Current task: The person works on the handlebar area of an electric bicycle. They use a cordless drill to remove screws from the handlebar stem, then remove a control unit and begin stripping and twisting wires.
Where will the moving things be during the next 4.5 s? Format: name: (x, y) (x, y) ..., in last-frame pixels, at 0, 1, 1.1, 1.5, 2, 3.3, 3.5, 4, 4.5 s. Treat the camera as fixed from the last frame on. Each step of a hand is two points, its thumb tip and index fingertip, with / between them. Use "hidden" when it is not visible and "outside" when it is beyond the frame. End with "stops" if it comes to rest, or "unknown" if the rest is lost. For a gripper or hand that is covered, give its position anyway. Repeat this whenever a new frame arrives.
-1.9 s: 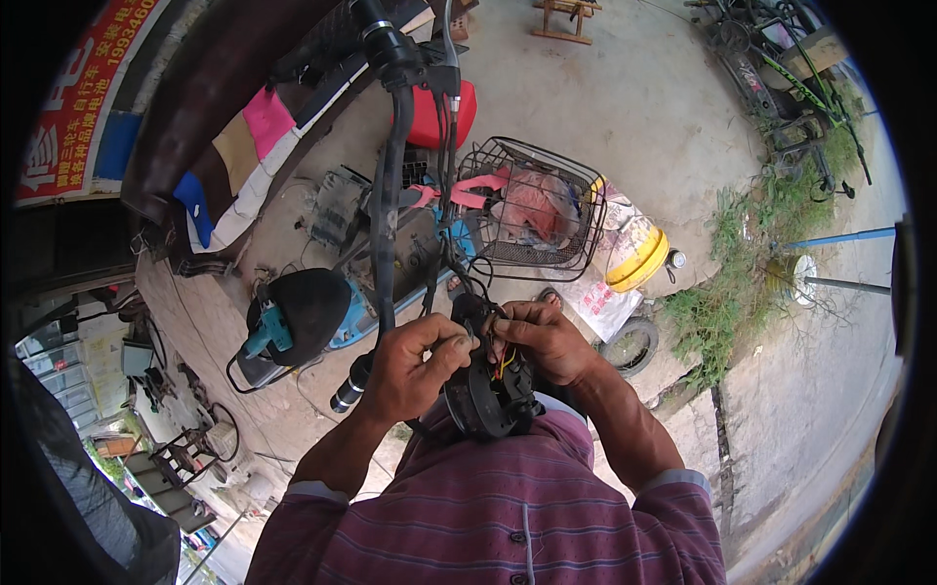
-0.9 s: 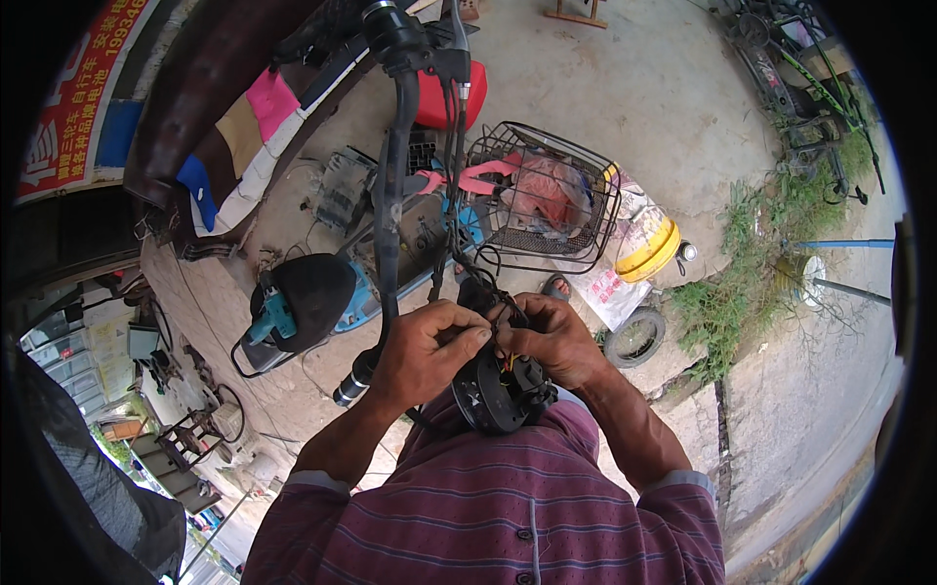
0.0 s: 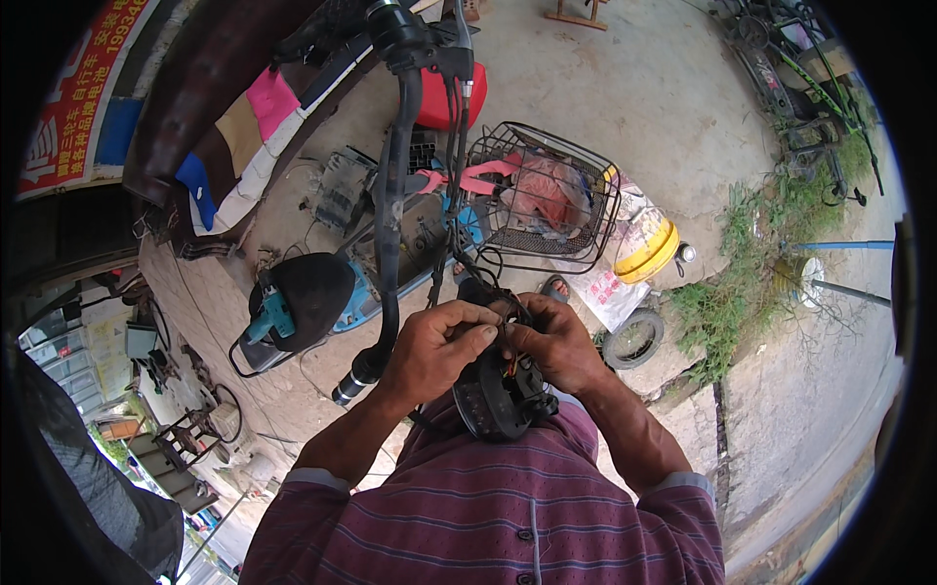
left hand: (490, 332)/(494, 321) (489, 329)/(496, 339) (487, 330)/(494, 340) (492, 340)/(489, 346) (482, 349)/(472, 354) (474, 354)/(471, 348) (470, 355)/(466, 350) (464, 351)/(458, 350) (479, 355)/(479, 348)
right hand: (505, 330)/(491, 316) (496, 355)/(490, 330) (496, 352)/(488, 327) (493, 356)/(483, 325) (489, 363)/(478, 331) (487, 366)/(480, 328) (490, 369)/(484, 328) (487, 368)/(477, 332) (495, 368)/(483, 328)

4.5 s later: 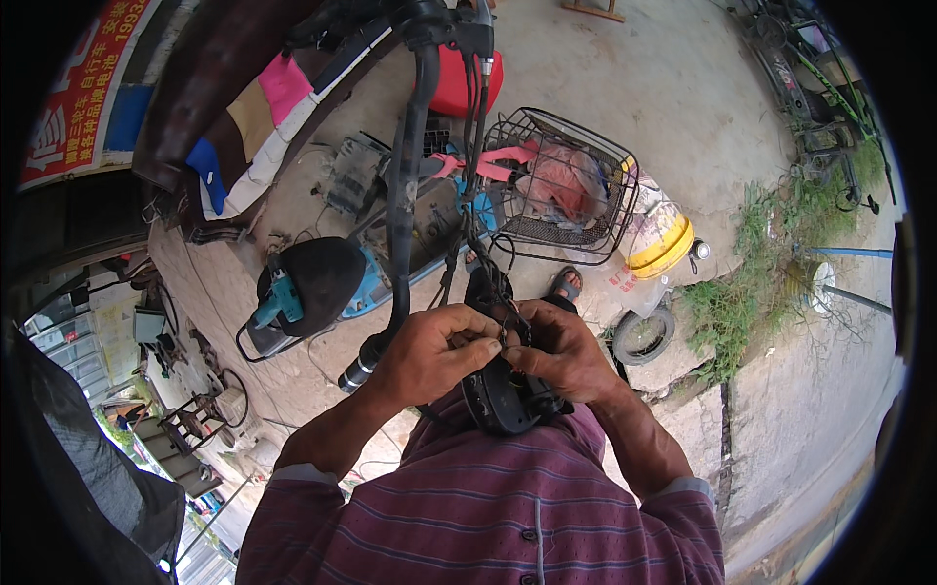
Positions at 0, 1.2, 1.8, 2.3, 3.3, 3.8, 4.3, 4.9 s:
black control unit with wires: (509, 396) (513, 395) (512, 392) (512, 390) (540, 358) (544, 354) (534, 373) (531, 387)
left hand: (492, 344)/(493, 337) (479, 342)/(475, 343) (472, 327)/(475, 327) (488, 321)/(488, 323) (528, 292)/(521, 286) (526, 290)/(534, 281) (518, 296)/(519, 278) (522, 311)/(516, 286)
right hand: (509, 358)/(497, 317) (505, 361)/(491, 328) (507, 356)/(498, 337) (507, 354)/(503, 341) (564, 278)/(549, 280) (562, 258)/(547, 266) (529, 286)/(515, 286) (533, 301)/(516, 307)

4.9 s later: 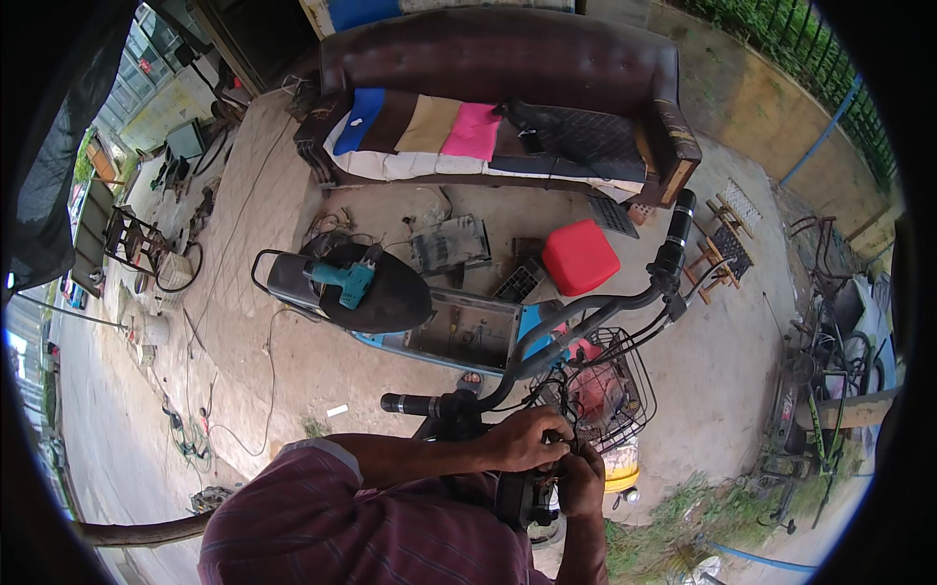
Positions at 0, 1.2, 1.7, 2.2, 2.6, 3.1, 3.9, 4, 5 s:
left hand: (562, 451)/(566, 434) (565, 450)/(556, 445) (560, 445)/(555, 437) (544, 460)/(548, 450) (538, 459)/(537, 451) (527, 466)/(524, 463) (525, 466)/(521, 458) (524, 467)/(522, 459) (517, 466)/(514, 460)
right hand: (570, 449)/(555, 446) (558, 452)/(551, 457) (556, 449)/(549, 456) (551, 455)/(551, 449) (546, 459)/(544, 455) (539, 463)/(532, 459) (539, 470)/(535, 466) stops

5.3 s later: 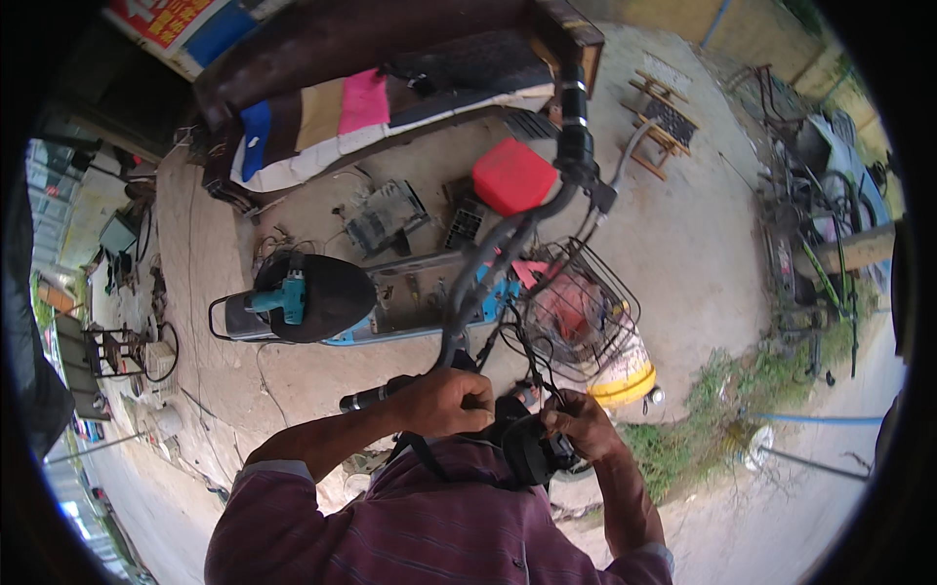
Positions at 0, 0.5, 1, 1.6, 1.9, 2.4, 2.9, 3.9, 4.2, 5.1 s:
black control unit with wires: (537, 449) (519, 458) (519, 464) (511, 462) (507, 459) (510, 459) stops
left hand: (487, 420)/(480, 416) (495, 405)/(500, 398) (526, 421)/(520, 407) (500, 420)/(491, 417) (488, 411)/(479, 420) (505, 414)/(491, 424) (491, 423)/(483, 419) (498, 429)/(494, 423) (509, 416)/(506, 414) (501, 392)/(498, 383)
right hand: (545, 416)/(545, 413) (550, 425)/(529, 406) (523, 431)/(523, 410) (511, 435)/(508, 418) (505, 432)/(500, 412) (509, 431)/(505, 409) (507, 432)/(503, 412) (511, 435)/(510, 423) (514, 436)/(517, 422) (533, 424)/(522, 411)

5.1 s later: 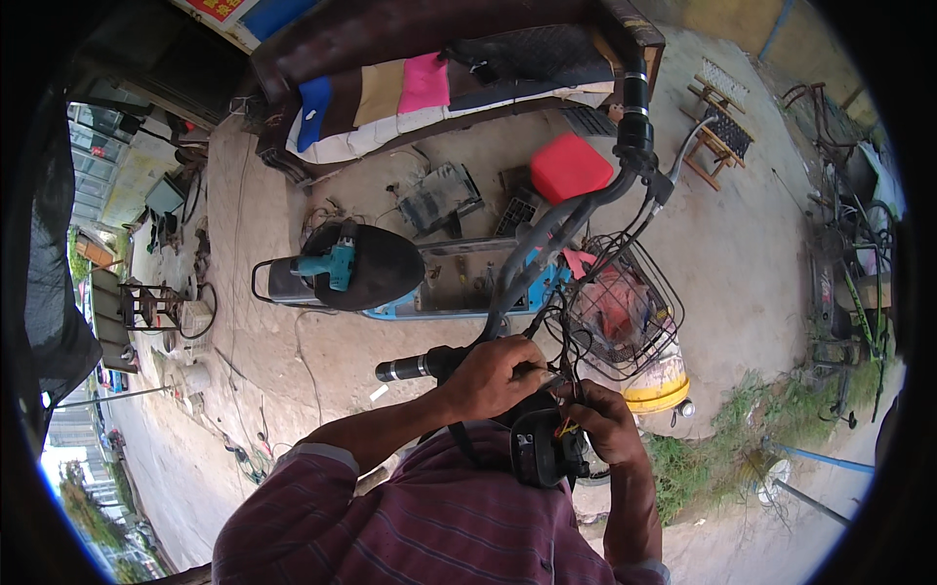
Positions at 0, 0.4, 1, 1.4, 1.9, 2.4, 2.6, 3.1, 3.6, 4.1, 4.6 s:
left hand: (541, 374)/(539, 365) (530, 380)/(534, 369) (548, 413)/(554, 404) (544, 415)/(546, 401) (545, 416)/(547, 399) (560, 403)/(545, 396) (566, 389)/(543, 395) (557, 386)/(545, 388) (555, 389)/(548, 387) (543, 400)/(543, 390) (549, 401)/(546, 391)
right hand: (568, 412)/(559, 398) (552, 420)/(548, 396) (559, 414)/(560, 398) (560, 414)/(557, 398) (563, 410)/(557, 403) (564, 403)/(561, 409) (562, 401)/(562, 408) (562, 398)/(561, 409) (560, 391)/(552, 393) (579, 398)/(569, 393) (549, 410)/(564, 400)

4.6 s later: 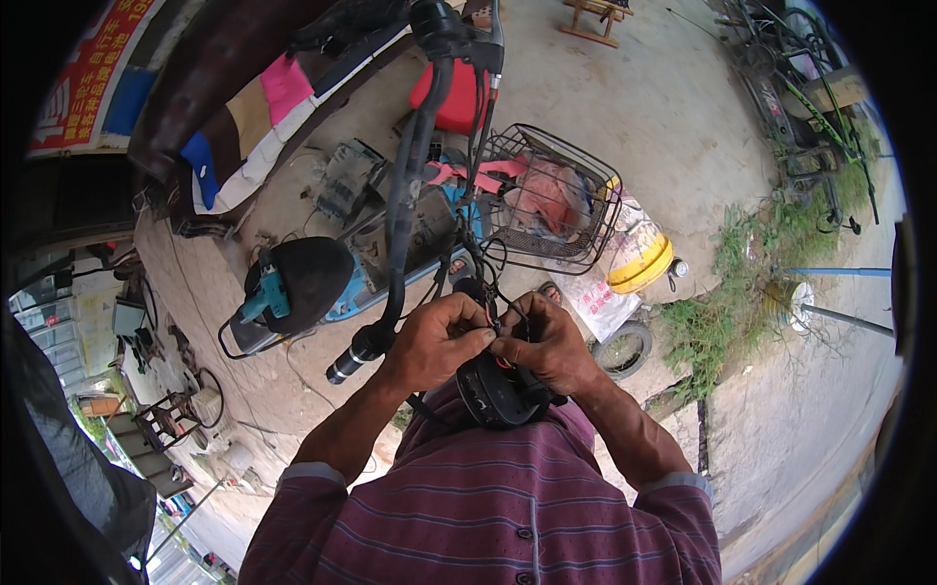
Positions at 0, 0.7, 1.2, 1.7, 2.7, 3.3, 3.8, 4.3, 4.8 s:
left hand: (490, 336)/(485, 326) (484, 331)/(476, 324) (490, 332)/(488, 318) (481, 338)/(474, 336) (460, 349)/(458, 352) (455, 350)/(452, 352) (472, 336)/(464, 318) (496, 349)/(486, 348) (464, 349)/(453, 353)
right hand: (495, 346)/(509, 327) (514, 337)/(512, 314) (508, 341)/(508, 318) (490, 348)/(484, 333) (485, 344)/(493, 350) (493, 342)/(501, 343) (520, 324)/(524, 330) (508, 338)/(511, 336) (507, 325)/(506, 342)

